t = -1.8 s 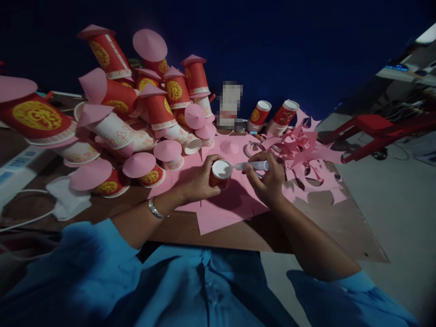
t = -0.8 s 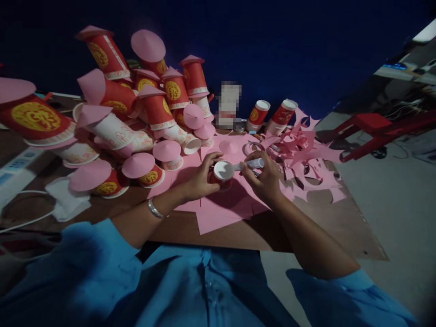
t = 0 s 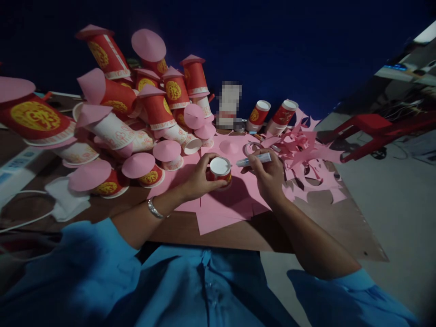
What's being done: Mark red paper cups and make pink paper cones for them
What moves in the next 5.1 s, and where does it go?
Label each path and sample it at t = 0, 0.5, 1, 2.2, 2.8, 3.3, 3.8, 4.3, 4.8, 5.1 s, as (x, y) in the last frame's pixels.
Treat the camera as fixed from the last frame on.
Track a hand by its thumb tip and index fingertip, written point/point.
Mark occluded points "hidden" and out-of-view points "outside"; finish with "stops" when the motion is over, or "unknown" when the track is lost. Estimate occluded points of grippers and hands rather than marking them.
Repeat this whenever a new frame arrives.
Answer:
right hand: (248, 155)/(252, 159) (244, 154)/(246, 161) (243, 156)/(245, 163) (243, 160)/(248, 161) (244, 159)/(250, 161) (244, 165)/(248, 167) (244, 163)/(249, 165) (246, 160)/(251, 163) (243, 155)/(247, 161) (241, 161)/(246, 164)

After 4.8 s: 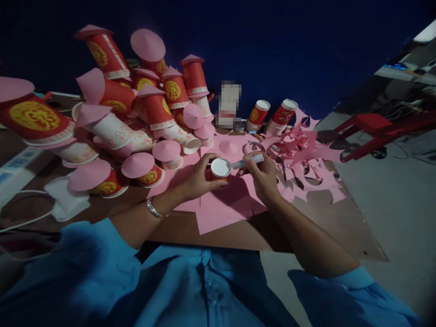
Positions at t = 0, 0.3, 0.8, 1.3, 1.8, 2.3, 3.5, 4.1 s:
white and blue glue tube: (248, 161) (248, 164) (249, 165) (245, 172) (247, 170) (249, 163) (246, 172) (248, 164)
right hand: (243, 155)/(246, 160) (240, 161)/(245, 164) (242, 162)/(247, 164) (238, 172)/(241, 173) (240, 169)/(245, 170) (243, 159)/(247, 162) (238, 171)/(243, 171) (241, 163)/(246, 164)

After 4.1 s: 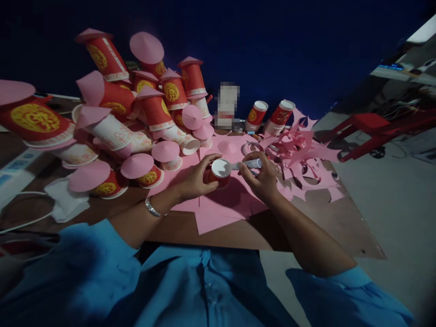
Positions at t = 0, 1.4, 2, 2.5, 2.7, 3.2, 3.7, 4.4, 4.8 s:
white and blue glue tube: (247, 164) (238, 183) (241, 173) (242, 172) (241, 177) (228, 186) (245, 167) (246, 161) (244, 154)
left hand: (217, 183)/(222, 157) (223, 178)/(215, 160) (222, 177)/(214, 159) (223, 181)/(215, 161) (224, 180)/(213, 161) (222, 178)/(213, 163) (220, 178)/(216, 157) (220, 182)/(220, 160) (225, 187)/(223, 160)
right hand: (240, 163)/(244, 164) (226, 183)/(230, 181) (234, 171)/(238, 173) (237, 171)/(240, 171) (233, 177)/(235, 174) (226, 186)/(221, 187) (238, 166)/(240, 165) (241, 159)/(246, 159) (244, 155)/(247, 153)

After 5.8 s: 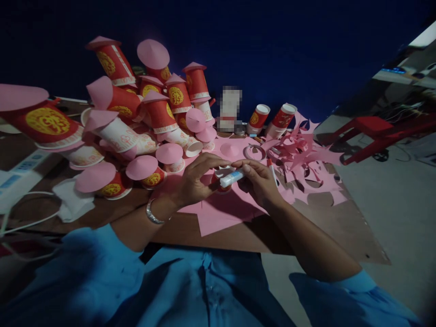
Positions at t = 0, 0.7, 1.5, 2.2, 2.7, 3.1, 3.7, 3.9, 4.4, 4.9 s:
white and blue glue tube: (232, 177) (223, 169) (224, 169) (227, 173) (226, 171) (225, 171) (261, 151) (263, 154) (261, 156) (265, 155)
left hand: (229, 181)/(231, 167) (226, 174)/(222, 167) (226, 175)/(222, 168) (229, 179)/(224, 170) (226, 173)/(218, 171) (218, 163)/(208, 176) (215, 166)/(217, 162) (215, 163)/(216, 165) (216, 163)/(214, 169) (216, 163)/(213, 169)
right hand: (242, 166)/(235, 167) (242, 172)/(243, 165) (239, 172)/(241, 168) (241, 170)/(234, 166) (235, 176)/(236, 169) (232, 179)/(232, 170) (261, 152)/(259, 150) (263, 153)/(261, 152) (260, 156)/(259, 145) (261, 153)/(264, 138)

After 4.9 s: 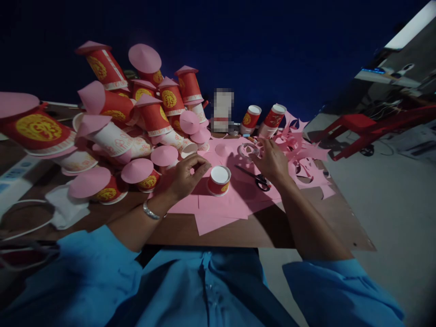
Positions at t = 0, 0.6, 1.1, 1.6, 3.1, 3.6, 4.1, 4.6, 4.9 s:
pink paper cone: (224, 150) (224, 150) (224, 150) (224, 150) (221, 151) (218, 150) (207, 149) stops
left hand: (210, 163)/(208, 169) (222, 192)/(218, 159) (220, 190)/(217, 165) (218, 188)/(216, 164) (217, 191)/(216, 164) (216, 182)/(214, 161) (200, 152)/(204, 156) (201, 157)/(201, 162) (202, 157)/(201, 163)
right hand: (254, 152)/(256, 138) (267, 153)/(263, 153) (259, 166)/(257, 168) (254, 172)/(252, 174) (221, 147)/(222, 146) (225, 149)/(221, 141) (210, 156)/(201, 144) (234, 117)/(223, 106) (233, 121)/(224, 115)

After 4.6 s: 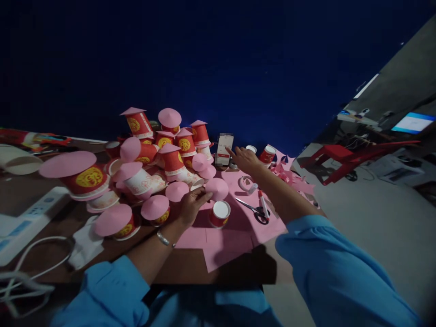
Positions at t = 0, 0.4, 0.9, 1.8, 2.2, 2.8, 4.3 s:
pink paper cone: (217, 189) (216, 189) (215, 184) (229, 205) stops
left hand: (211, 193)/(210, 196) (212, 193)/(210, 198) (208, 190)/(205, 196) (219, 202)/(212, 212) stops
right hand: (237, 157)/(227, 147) (236, 159)/(227, 153) (238, 168)/(233, 169) (240, 199)/(237, 213) (236, 205)/(238, 215) (232, 206)/(236, 215) (229, 214)/(236, 218)

